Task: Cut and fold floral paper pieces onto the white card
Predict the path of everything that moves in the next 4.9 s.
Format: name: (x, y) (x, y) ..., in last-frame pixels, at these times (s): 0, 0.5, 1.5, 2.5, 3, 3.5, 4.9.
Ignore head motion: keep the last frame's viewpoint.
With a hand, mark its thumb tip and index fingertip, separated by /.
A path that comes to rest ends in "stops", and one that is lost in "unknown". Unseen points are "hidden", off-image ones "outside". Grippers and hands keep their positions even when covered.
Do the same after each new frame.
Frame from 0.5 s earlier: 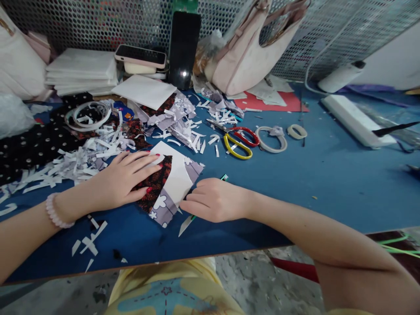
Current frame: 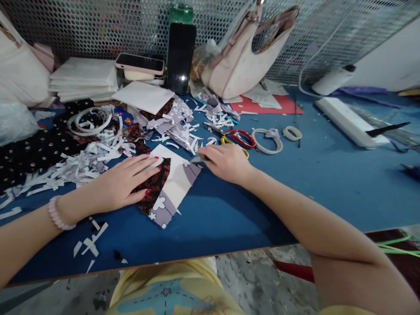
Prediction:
white card with floral patches: (167, 184) (167, 184) (160, 192) stops
green craft knife: (213, 157) (209, 168) (202, 158) stops
purple floral piece: hidden hidden hidden (178, 133) (178, 133) (179, 129) (179, 117)
left hand: (147, 190)/(160, 170) (143, 184)/(155, 174) (143, 177)/(155, 173) (138, 178)/(152, 175) (139, 177)/(150, 175) (138, 176)/(153, 172) (139, 162)/(153, 155)
right hand: (203, 157)/(198, 158) (198, 166)/(195, 167) (167, 125)/(163, 109) (163, 100)/(160, 97) (169, 117)/(164, 118) (180, 122)/(179, 122) (187, 127)/(192, 125)

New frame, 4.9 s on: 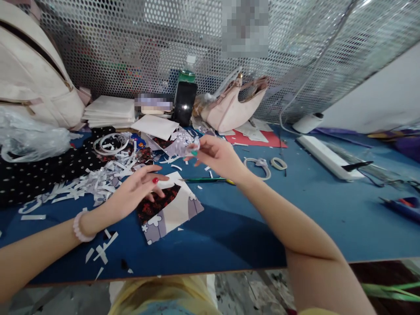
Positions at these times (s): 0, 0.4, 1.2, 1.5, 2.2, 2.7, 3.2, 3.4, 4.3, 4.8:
purple floral piece: (188, 147) (179, 214) (180, 246) (179, 240) (172, 209) (175, 215) (175, 206) (176, 220) (176, 229) (176, 226)
left hand: (154, 179)/(165, 174) (177, 215)/(178, 208) (168, 234)/(166, 228) (167, 224)/(166, 225) (166, 195)/(161, 199) (166, 222)/(168, 206) (166, 215)/(163, 211) (171, 237)/(175, 218) (165, 212)/(154, 221) (164, 211)/(153, 217)
right hand: (193, 155)/(197, 153) (196, 220)/(190, 226) (193, 252)/(202, 252) (193, 247)/(197, 246) (189, 222)/(186, 214) (196, 200)/(195, 198) (198, 219)/(188, 203) (195, 208)/(190, 204) (178, 214)/(176, 208) (177, 208)/(179, 204)

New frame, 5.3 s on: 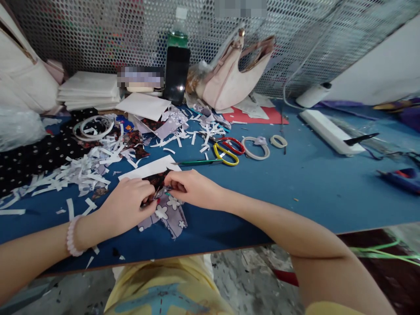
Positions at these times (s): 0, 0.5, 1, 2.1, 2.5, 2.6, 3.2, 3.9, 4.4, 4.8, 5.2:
purple floral piece: (169, 213) (170, 212) (171, 212) (171, 212) (172, 213) (172, 213) (172, 213) (175, 206) (184, 186) (158, 182) (147, 185)
left hand: (154, 199)/(144, 205) (154, 199)/(153, 192) (160, 204)/(164, 204) (157, 208)/(158, 198) (159, 216)/(162, 211) (158, 210)/(162, 210) (156, 207)/(162, 210) (156, 213)/(162, 203) (156, 211)/(162, 191) (154, 188)/(155, 162) (161, 193)/(156, 193)
right hand: (172, 193)/(168, 190) (176, 196)/(167, 186) (180, 205)/(178, 207) (179, 210)/(171, 209) (177, 203)/(172, 209) (178, 203)/(171, 208) (175, 208)/(169, 207) (178, 200)/(172, 199) (184, 180)/(181, 176) (170, 194)/(159, 184) (169, 195)/(143, 178)

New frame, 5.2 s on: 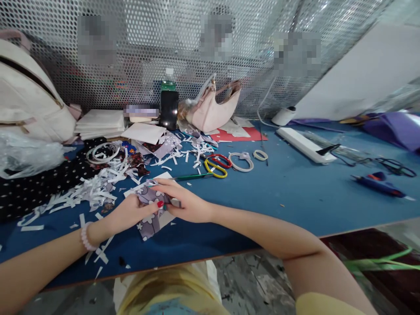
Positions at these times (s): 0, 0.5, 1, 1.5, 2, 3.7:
purple floral piece: (150, 197) (148, 193) (146, 192) (143, 191) (143, 189) (143, 187)
left hand: (162, 203)/(158, 205) (158, 197)/(155, 202) (158, 198)/(151, 204) (152, 192)/(151, 199) (154, 187)/(152, 188) (150, 188)/(146, 193)
right hand: (169, 205)/(147, 191) (167, 199)/(154, 186) (168, 198)/(157, 191) (187, 177)/(184, 174) (189, 170)/(191, 173) (210, 160)/(211, 154)

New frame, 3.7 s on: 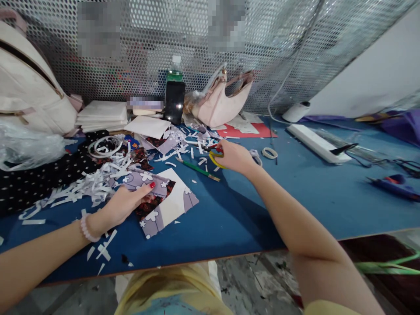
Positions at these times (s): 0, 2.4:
scissors with red and yellow handles: (216, 154) (156, 175)
left hand: (154, 185)/(150, 190) (158, 196)/(151, 201)
right hand: (217, 157)/(218, 150) (154, 190)/(166, 175)

